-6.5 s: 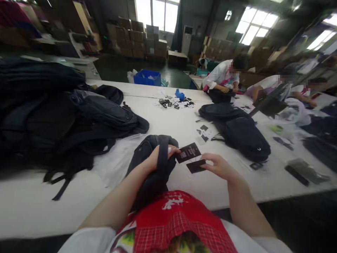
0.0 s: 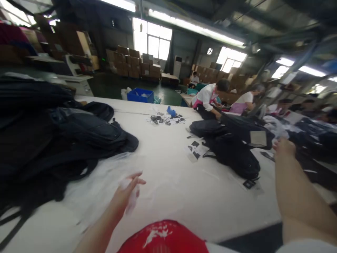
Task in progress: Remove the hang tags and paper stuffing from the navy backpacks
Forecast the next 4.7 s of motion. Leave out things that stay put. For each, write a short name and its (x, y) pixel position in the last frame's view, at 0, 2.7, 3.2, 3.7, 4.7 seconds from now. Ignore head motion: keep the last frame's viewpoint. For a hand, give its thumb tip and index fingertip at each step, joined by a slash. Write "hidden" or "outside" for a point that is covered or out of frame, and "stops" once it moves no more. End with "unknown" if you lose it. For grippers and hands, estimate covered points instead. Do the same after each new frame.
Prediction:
navy backpack: (247, 132) (240, 145) stops
navy backpack: (87, 128) hidden hidden (167, 154) (131, 198)
crumpled white paper wad: (130, 195) hidden hidden (144, 171) (92, 209)
crumpled white paper wad: (276, 143) (159, 203) (174, 193) (187, 185) (166, 185)
right hand: (281, 128)/(272, 134) (157, 205)/(154, 205) (190, 189)/(192, 185) (183, 182)/(184, 186) (161, 189)/(157, 176)

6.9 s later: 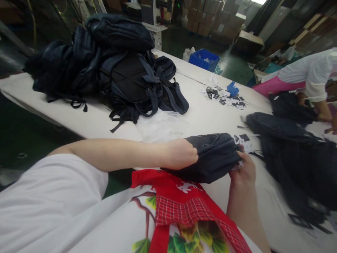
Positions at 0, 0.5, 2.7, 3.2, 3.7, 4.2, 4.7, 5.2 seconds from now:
navy backpack: (208, 157) (198, 152) (202, 149) (199, 148) (196, 147) (198, 146) (203, 150) (202, 153)
crumpled white paper wad: hidden hidden (189, 152) (192, 147) (195, 142) hidden hidden hidden
left hand: (190, 159)/(189, 161) (168, 164)/(165, 166) (204, 144)/(206, 146) unknown
right hand: (237, 152)/(241, 146) (236, 146)/(241, 140) unknown

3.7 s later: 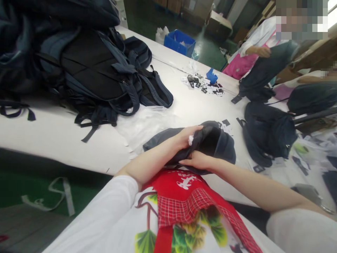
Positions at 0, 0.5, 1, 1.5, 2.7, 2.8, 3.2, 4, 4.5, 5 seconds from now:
navy backpack: (192, 145) (193, 143) (198, 146) (197, 148) (183, 157) (184, 157) (184, 158) (178, 161) (178, 162) (173, 162)
left hand: (203, 125)/(205, 131) (190, 153)/(189, 151) (201, 161)/(198, 160) (200, 163)/(198, 162) (188, 182)/(184, 179) (186, 183)/(182, 180) (180, 184)/(176, 181) (183, 189)/(180, 184) (184, 192)/(179, 186) (199, 159)/(205, 156)
right hand: (179, 163)/(177, 161) (197, 154)/(199, 151) (209, 160)/(212, 158) (215, 165)/(214, 165) (227, 162)/(226, 167) (228, 159)/(226, 163) (224, 153)/(219, 153) (216, 168)/(221, 168) (219, 172)/(220, 173) (212, 176)/(213, 174)

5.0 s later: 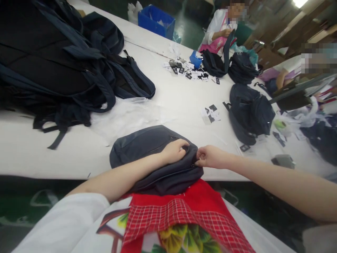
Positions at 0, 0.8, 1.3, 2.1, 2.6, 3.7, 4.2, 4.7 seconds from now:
navy backpack: (156, 156) (157, 153) (160, 141) (159, 155) (160, 126) (216, 118) (159, 125) (151, 121)
crumpled white paper wad: hidden (182, 152) hidden hidden hidden hidden (123, 127) (162, 135)
left hand: (183, 148)/(190, 145) (185, 157)/(186, 156) (188, 148)/(184, 154) (181, 142)/(185, 140) (100, 105)/(104, 103) (155, 129)/(155, 130) (123, 111)/(129, 115) (170, 137)/(164, 137)
right hand: (197, 163)/(198, 161) (193, 163)/(191, 165) (188, 165)/(192, 165) (200, 174)/(191, 154) (192, 121)/(192, 117) (256, 122)/(261, 114) (178, 141)/(172, 133) (168, 137)/(167, 126)

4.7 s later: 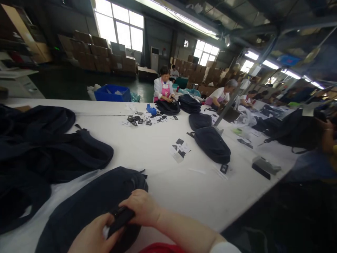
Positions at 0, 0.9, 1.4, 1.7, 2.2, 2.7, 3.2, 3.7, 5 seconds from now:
navy backpack: (95, 211) (123, 193) (126, 200) stops
black and white hang tags: hidden (175, 147) (175, 180) (179, 199) (193, 192) (188, 189) (181, 206) (176, 219) (176, 225)
crumpled white paper wad: (106, 231) (146, 200) (155, 208) (161, 215) (175, 228) (173, 211) (168, 226) (156, 226) hidden
left hand: (120, 226)/(114, 230) (152, 195)/(154, 196) (176, 189)/(173, 173) (180, 204)/(180, 202) (180, 210)/(184, 200) (184, 205)/(182, 202) (173, 201)/(171, 204) (154, 197)/(156, 198) (159, 225)/(156, 193)
right hand: (119, 227)/(116, 209) (176, 152)/(176, 152) (177, 179)/(173, 181) (181, 197)/(178, 186) (186, 184)/(182, 182) (190, 177)/(187, 174) (184, 198)/(177, 196) (175, 215)/(168, 212) (177, 218)/(177, 219)

